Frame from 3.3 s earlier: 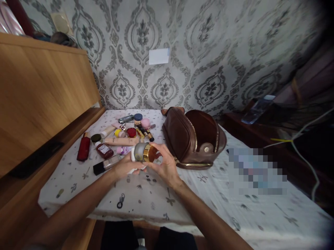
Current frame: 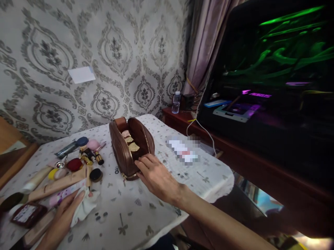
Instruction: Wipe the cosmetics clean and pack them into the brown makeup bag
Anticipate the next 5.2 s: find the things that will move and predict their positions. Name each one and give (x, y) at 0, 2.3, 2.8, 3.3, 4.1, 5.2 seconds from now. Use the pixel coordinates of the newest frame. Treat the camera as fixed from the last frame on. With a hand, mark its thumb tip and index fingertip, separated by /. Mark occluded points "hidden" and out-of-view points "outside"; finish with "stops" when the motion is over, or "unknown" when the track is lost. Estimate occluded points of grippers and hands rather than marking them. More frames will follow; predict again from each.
white wipe: hidden (81, 211) (36, 171) (57, 165) (44, 161) (56, 191)

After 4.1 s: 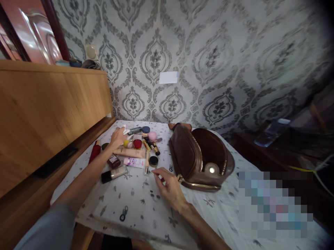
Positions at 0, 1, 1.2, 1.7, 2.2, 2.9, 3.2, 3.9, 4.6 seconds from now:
white wipe: (126, 132) (133, 157) (136, 159) (138, 158) (154, 153) (153, 145) (162, 167) (153, 166) (153, 178)
pale pink tube: hidden (146, 167) (151, 164) (158, 161) (163, 160) (163, 159) (158, 163) (158, 161) (159, 168)
left hand: (126, 135)/(126, 132) (139, 144)/(140, 149) (139, 151)/(140, 151) (135, 162)/(141, 159) (149, 156)/(157, 155) (147, 148)/(155, 148) (165, 162)/(167, 161) (159, 145)/(160, 152) (161, 169)/(159, 171)
right hand: (156, 174)/(150, 174) (149, 174)/(145, 169) (153, 171)/(151, 165) (155, 168)/(157, 164) (159, 164)/(162, 161) (160, 163)/(162, 161) (161, 164)/(158, 162) (156, 167)/(156, 162) (160, 163)/(156, 161)

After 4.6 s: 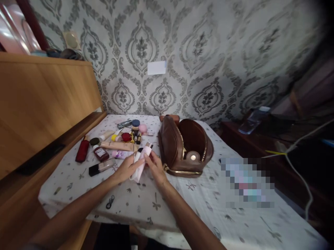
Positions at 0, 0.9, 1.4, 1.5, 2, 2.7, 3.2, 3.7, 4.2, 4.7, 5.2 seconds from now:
white wipe: (137, 168) (116, 130) (107, 119) (103, 118) (101, 129) (93, 128) (86, 125) (106, 118) (112, 116) (117, 114) (133, 150)
pale pink tube: (144, 158) (143, 166) (142, 166) (142, 166) (142, 166) (142, 167) (143, 166) (142, 167) (144, 166) (143, 166) (137, 173)
round pink compact jar: hidden hidden hidden hidden hidden hidden hidden hidden hidden (124, 110) (140, 149)
left hand: (144, 158)/(144, 161) (118, 131)/(117, 131) (113, 117)/(109, 122) (109, 116)/(107, 120) (107, 127)/(104, 128) (100, 125)/(98, 127) (90, 124)/(90, 126) (109, 121)/(107, 120) (128, 116)/(124, 117) (122, 102)/(126, 109) (139, 142)/(142, 140)
right hand: (144, 153)/(142, 152) (147, 158)/(147, 150) (147, 158)/(147, 150) (147, 158)/(147, 150) (146, 158)/(147, 151) (146, 158)/(147, 151) (147, 158)/(147, 151) (147, 158)/(147, 151) (149, 160)/(148, 151) (146, 158)/(146, 149) (135, 156)/(142, 140)

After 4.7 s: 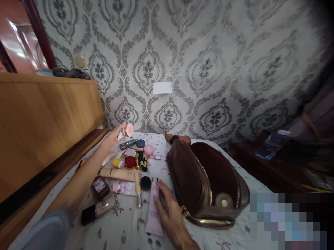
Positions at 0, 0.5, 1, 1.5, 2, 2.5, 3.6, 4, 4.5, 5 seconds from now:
white wipe: (121, 135) (142, 189) (155, 208) (135, 209) (137, 199) (133, 205) (140, 204) (142, 200) (136, 202) (141, 203)
pale pink tube: (154, 210) (151, 236) (151, 236) (151, 236) (151, 236) (151, 236) hidden hidden hidden hidden
round pink compact jar: (128, 130) (151, 188) (158, 205) (143, 215) (146, 202) (145, 204) (146, 205) (147, 206) (145, 207) (149, 210)
left hand: (127, 122)/(130, 128) (151, 179)/(152, 173) (152, 206)/(165, 198) (142, 183)/(154, 195) (140, 187)/(143, 183) (139, 181)/(139, 188) (136, 188)/(147, 190) (151, 212)/(149, 189) (140, 188)/(144, 189) (150, 213)/(152, 191)
right hand: (156, 196)/(155, 182) (146, 202)/(152, 173) (140, 215)/(148, 189) (139, 236)/(140, 194) (154, 203)/(145, 200) (148, 208)/(145, 202) (151, 203)/(145, 197) (152, 201)/(145, 212) (148, 207)/(145, 201) (149, 207)/(147, 205)

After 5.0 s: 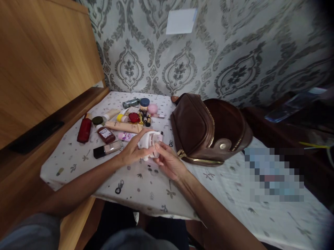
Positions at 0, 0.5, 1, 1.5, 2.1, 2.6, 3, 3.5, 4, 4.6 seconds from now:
white wipe: (146, 142) (149, 142) (144, 142) (147, 140) (145, 142) (149, 142) (147, 143) (149, 143) (147, 143) (153, 141)
left hand: (154, 146)/(157, 135) (160, 161)/(158, 129) (151, 140)/(156, 134) (159, 161)/(156, 128) (152, 139)/(156, 133) (160, 163)/(158, 129) (157, 153)/(157, 135) (159, 163)/(158, 129) (155, 147)/(158, 136) (154, 157)/(162, 128)
right hand: (154, 143)/(151, 145) (155, 141)/(150, 144) (153, 143)/(149, 145) (156, 142)/(151, 154) (153, 143)/(148, 141) (156, 140)/(151, 154) (154, 142)/(150, 145) (156, 141)/(151, 147) (152, 145)/(148, 141) (157, 143)/(152, 142)

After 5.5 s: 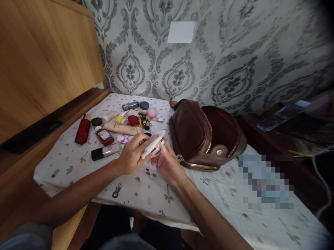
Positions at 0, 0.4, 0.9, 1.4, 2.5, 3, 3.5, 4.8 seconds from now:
white wipe: (152, 145) (152, 139) (150, 140) (161, 141) (154, 144) (143, 149) (142, 148) (146, 150)
round pink compact jar: (158, 147) (161, 145) (150, 153) (161, 149) (201, 146) (214, 108) hidden hidden
left hand: (153, 154)/(159, 135) (150, 147)/(157, 130) (148, 142)/(154, 128) (154, 153)/(165, 143) (161, 136)/(161, 132) (149, 136)/(145, 142) (148, 140)/(145, 143) (152, 141)/(149, 147)
right hand: (161, 146)/(157, 142) (161, 149)/(162, 141) (152, 153)/(144, 148) (169, 139)/(163, 133) (204, 155)/(195, 130) (211, 104)/(210, 107) (199, 125)/(204, 112) (214, 111)/(208, 110)

